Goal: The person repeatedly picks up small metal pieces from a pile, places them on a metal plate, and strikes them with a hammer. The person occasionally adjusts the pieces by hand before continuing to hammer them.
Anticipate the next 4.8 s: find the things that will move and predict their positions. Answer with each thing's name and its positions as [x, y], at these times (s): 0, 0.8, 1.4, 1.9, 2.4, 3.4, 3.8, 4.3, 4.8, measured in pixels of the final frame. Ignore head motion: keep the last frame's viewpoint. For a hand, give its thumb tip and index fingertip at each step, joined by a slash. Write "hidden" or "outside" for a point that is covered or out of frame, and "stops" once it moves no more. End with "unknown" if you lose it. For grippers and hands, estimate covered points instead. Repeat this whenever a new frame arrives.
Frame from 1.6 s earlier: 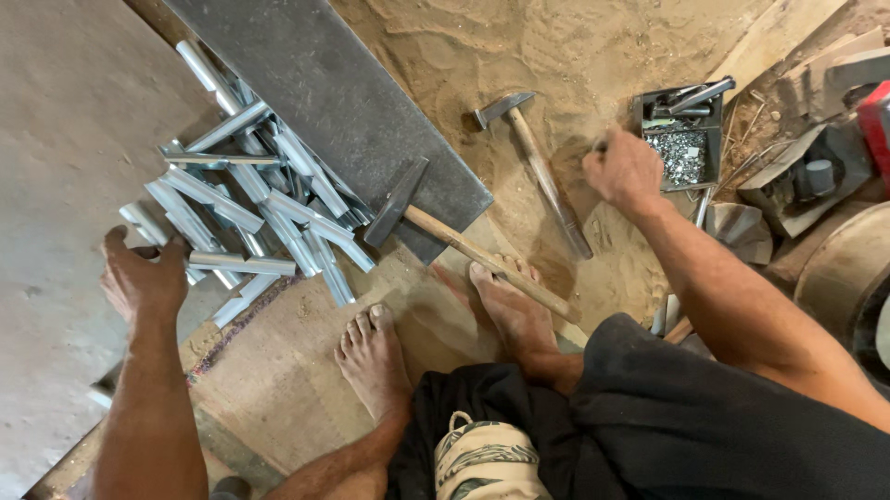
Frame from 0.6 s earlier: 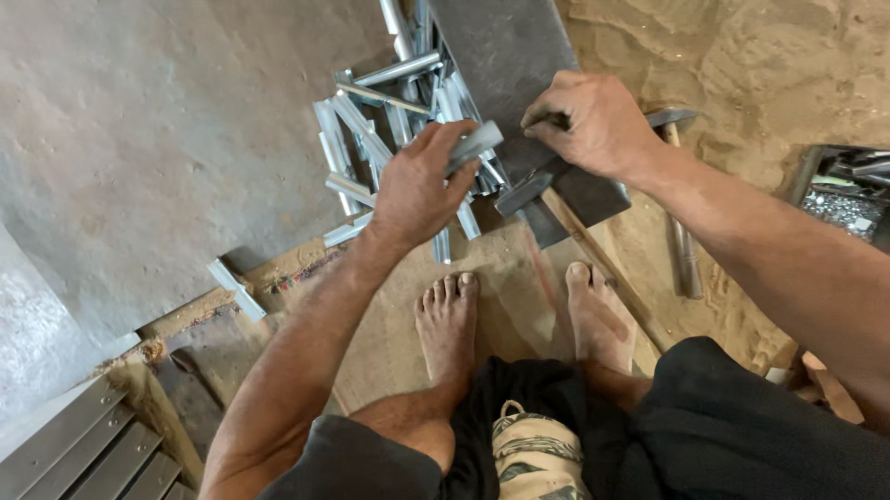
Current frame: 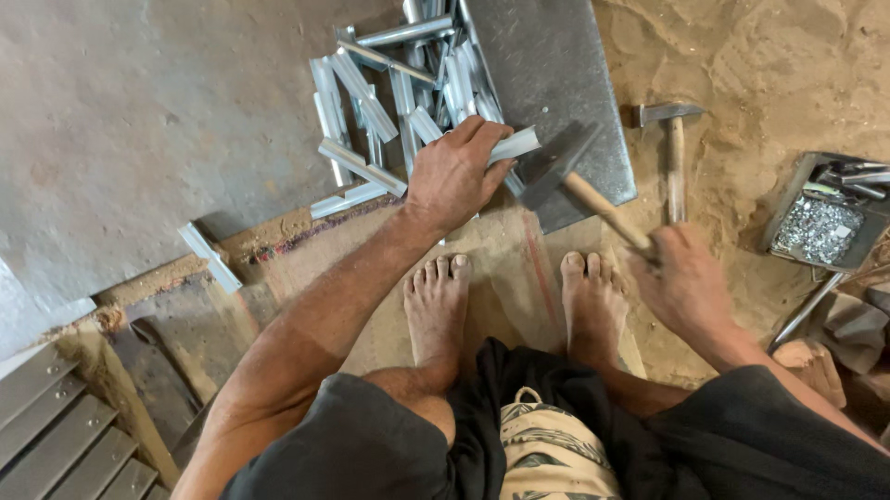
long wooden-handled hammer: [601, 207] [598, 183] [659, 168] [623, 154] [631, 143] [656, 168] [650, 167] [605, 245] [605, 245]
silver metal hinge: [501, 149] [497, 147] [512, 118] [512, 120] [514, 117] [517, 123] [505, 122] [474, 129] [452, 86]
left hand: [511, 162]/[505, 134] [513, 166]/[506, 133] [524, 138]/[518, 102] [521, 138]/[517, 103] [520, 140]/[518, 104] [523, 146]/[517, 113] [515, 136]/[505, 99] [469, 108]/[486, 78] [462, 132]/[476, 107]
right hand: [627, 259]/[646, 250] [627, 227]/[652, 224] [671, 218]/[691, 237] [650, 207]/[672, 212] [655, 202]/[674, 192] [663, 212]/[674, 206] [641, 207]/[645, 233] [688, 190]/[672, 180] [642, 130]/[629, 124]

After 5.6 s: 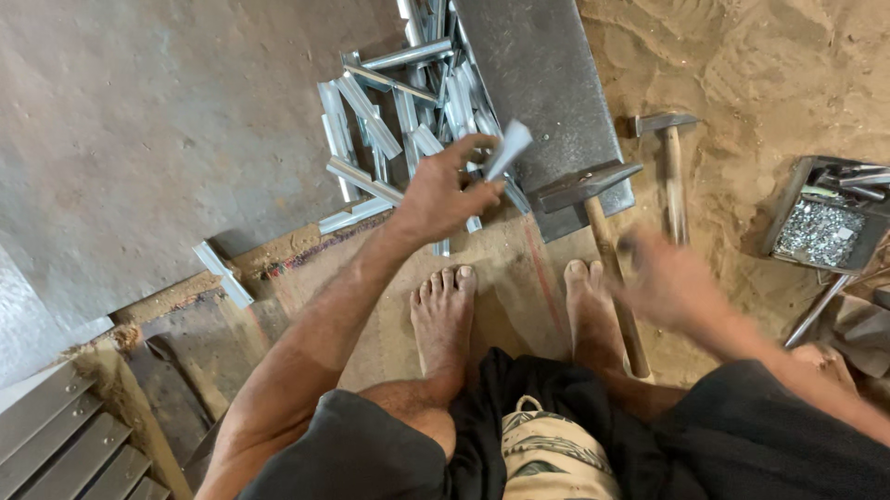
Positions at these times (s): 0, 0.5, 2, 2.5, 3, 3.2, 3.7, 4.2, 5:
long wooden-handled hammer: [608, 257] [629, 208] [619, 181] [619, 177] [632, 188] [640, 192] [612, 236] [612, 236] [623, 218]
silver metal hinge: [503, 154] [506, 173] [524, 149] [525, 148] [524, 150] [403, 153] [236, 219] stops
silver metal hinge: [366, 181] [366, 181] [366, 181] [366, 181] [366, 181] [366, 181] [366, 181] [374, 131] [500, 172]
left hand: [498, 180]/[497, 143] [518, 190]/[512, 155] [529, 165]/[522, 134] [531, 169]/[524, 139] [530, 176]/[518, 146] [412, 172]/[394, 139] [378, 196]/[385, 180] [389, 136]/[382, 105] [515, 186]/[510, 152]
right hand: [603, 271]/[638, 253] [655, 249]/[672, 250] [644, 225]/[671, 226] [651, 229]/[667, 244] [636, 211]/[657, 209] [644, 225]/[651, 247] [698, 174]/[682, 167] [620, 130]/[620, 135] [633, 265]/[656, 260]

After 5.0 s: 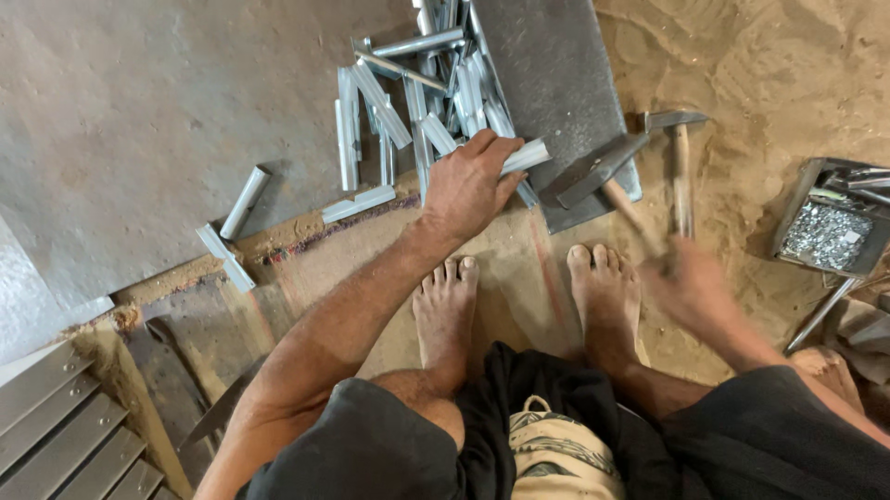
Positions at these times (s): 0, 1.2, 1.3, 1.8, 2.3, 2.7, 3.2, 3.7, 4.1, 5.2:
long wooden-handled hammer: [629, 215] [670, 169] [669, 171] [633, 172] [648, 166] [662, 163] [638, 169] [713, 187] [637, 203] [616, 242]
silver metal hinge: [510, 161] [526, 141] [529, 140] [532, 144] [532, 139] [532, 137] [534, 138] [537, 136] [503, 119] [468, 103]
left hand: [523, 178]/[519, 144] [535, 163]/[529, 128] [535, 163]/[530, 127] [536, 165]/[530, 131] [536, 161]/[529, 129] [536, 161]/[529, 128] [537, 162]/[527, 131] [538, 161]/[531, 130] [504, 140]/[492, 103] [483, 155]/[492, 105]
right hand: [636, 264]/[659, 259] [679, 220]/[697, 224] [678, 221]/[696, 224] [653, 222]/[680, 208] [658, 215]/[680, 208] [661, 213]/[687, 207] [654, 215]/[679, 213] [696, 211]/[699, 202] [640, 229]/[639, 268] [572, 124]/[586, 123]

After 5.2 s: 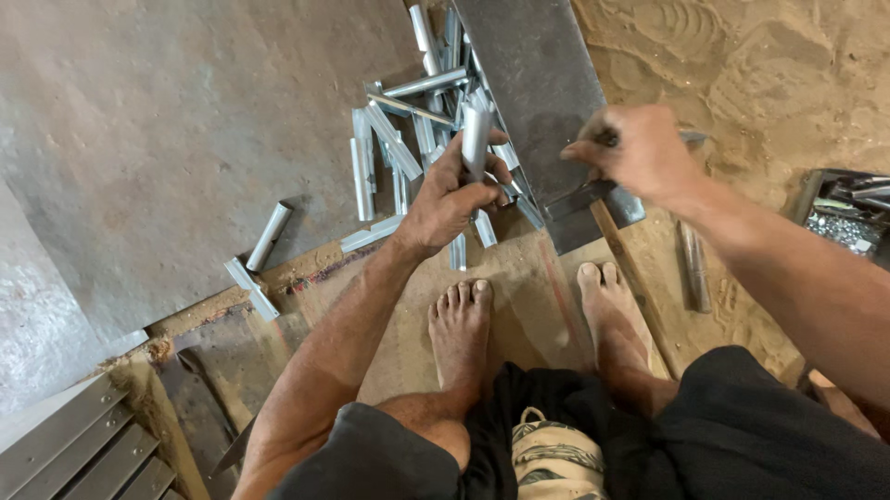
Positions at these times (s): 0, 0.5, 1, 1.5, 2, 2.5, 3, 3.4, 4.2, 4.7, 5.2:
long wooden-handled hammer: [622, 258] [622, 258] [657, 229] [624, 225] [663, 195] [628, 190] [629, 187] [743, 243] [618, 256] stops
silver metal hinge: [474, 142] [524, 143] [525, 194] [524, 194] [532, 165] [533, 166] [536, 167] [538, 170] [287, 232] stops
silver metal hinge: [362, 179] [362, 179] [362, 179] [362, 179] [362, 179] [362, 179] [362, 179] [362, 179] [362, 173] [362, 147] [501, 173]
left hand: [490, 185]/[496, 139] [501, 140]/[521, 140] [533, 210]/[529, 179] [534, 210]/[528, 177] [540, 184]/[533, 152] [541, 183]/[534, 153] [541, 187]/[532, 158] [545, 191]/[535, 160] [371, 182]/[351, 168] [381, 146]/[377, 128] [516, 186]/[504, 155]
right hand: [572, 150]/[586, 149] [616, 237]/[649, 224] [679, 267]/[696, 270] [641, 257]/[670, 255] [680, 242]/[697, 250] [658, 235]/[684, 235] [658, 239]/[678, 247] [662, 221]/[676, 225] [680, 201]/[665, 198] [565, 153]/[576, 146] [608, 207]/[635, 202]

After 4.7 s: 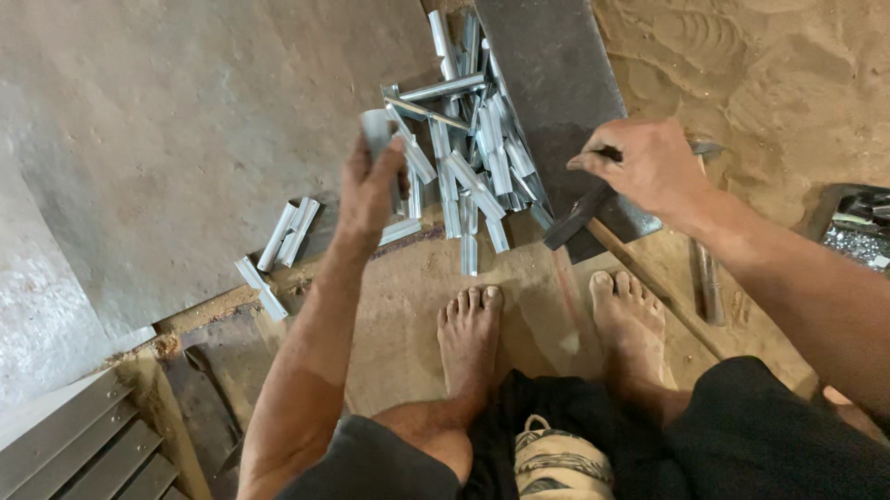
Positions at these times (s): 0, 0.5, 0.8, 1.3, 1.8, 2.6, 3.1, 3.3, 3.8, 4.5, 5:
long wooden-handled hammer: [633, 265] [633, 265] [652, 248] [623, 221] [674, 201] [650, 197] [652, 219] [687, 205] [643, 237] [638, 269] [638, 269]
silver metal hinge: [380, 150] [518, 179] [538, 196] [536, 196] [539, 174] [553, 171] [552, 173] [553, 173] [503, 185] [485, 153] [461, 167]
left hand: [397, 150]/[393, 131] [531, 192]/[520, 161] [547, 210]/[542, 181] [547, 210]/[541, 180] [549, 193]/[543, 159] [558, 190]/[555, 158] [557, 188]/[554, 160] [557, 194]/[550, 166] [519, 168]/[506, 138] [508, 173]/[507, 162] [472, 168]/[486, 180]
right hand: [581, 161]/[592, 153] [623, 215]/[650, 211] [674, 284]/[694, 282] [655, 263]/[668, 247] [691, 249]/[710, 251] [676, 246]/[697, 240] [670, 250]/[677, 271] [688, 248]/[701, 244] [646, 255]/[647, 283] [687, 209]/[676, 201] [566, 172]/[580, 163]

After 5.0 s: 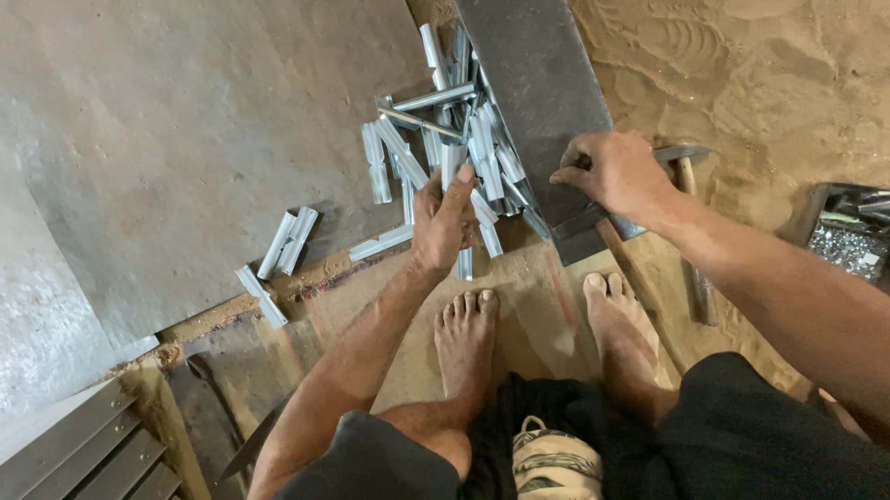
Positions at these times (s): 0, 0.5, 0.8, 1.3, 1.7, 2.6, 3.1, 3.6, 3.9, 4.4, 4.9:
long wooden-handled hammer: [626, 267] [626, 259] [666, 242] [623, 236] [673, 206] [668, 208] [696, 217] [611, 245] [615, 272] stops
silver metal hinge: [452, 174] [514, 197] [526, 204] [524, 206] [529, 178] [540, 180] [542, 185] [371, 180] [330, 232] stops
silver metal hinge: [381, 243] [381, 243] [381, 243] [381, 243] [381, 243] [381, 243] [381, 243] [381, 243] [381, 243] [387, 216] [470, 192]
left hand: [463, 175]/[478, 186] [527, 209]/[521, 175] [538, 217]/[536, 187] [537, 221]/[532, 186] [543, 195]/[534, 157] [549, 200]/[544, 168] [553, 202]/[542, 175] [388, 189]/[367, 174] [373, 245]/[364, 230] [397, 228]/[387, 223] [477, 206]/[471, 174]
right hand: [555, 177]/[569, 168] [629, 286]/[664, 269] [682, 276]/[708, 282] [642, 269]/[668, 264] [688, 250]/[711, 257] [668, 250]/[696, 250] [691, 251]/[708, 244] [632, 265]/[630, 283] [781, 210]/[787, 209] [808, 260]/[824, 255] outside

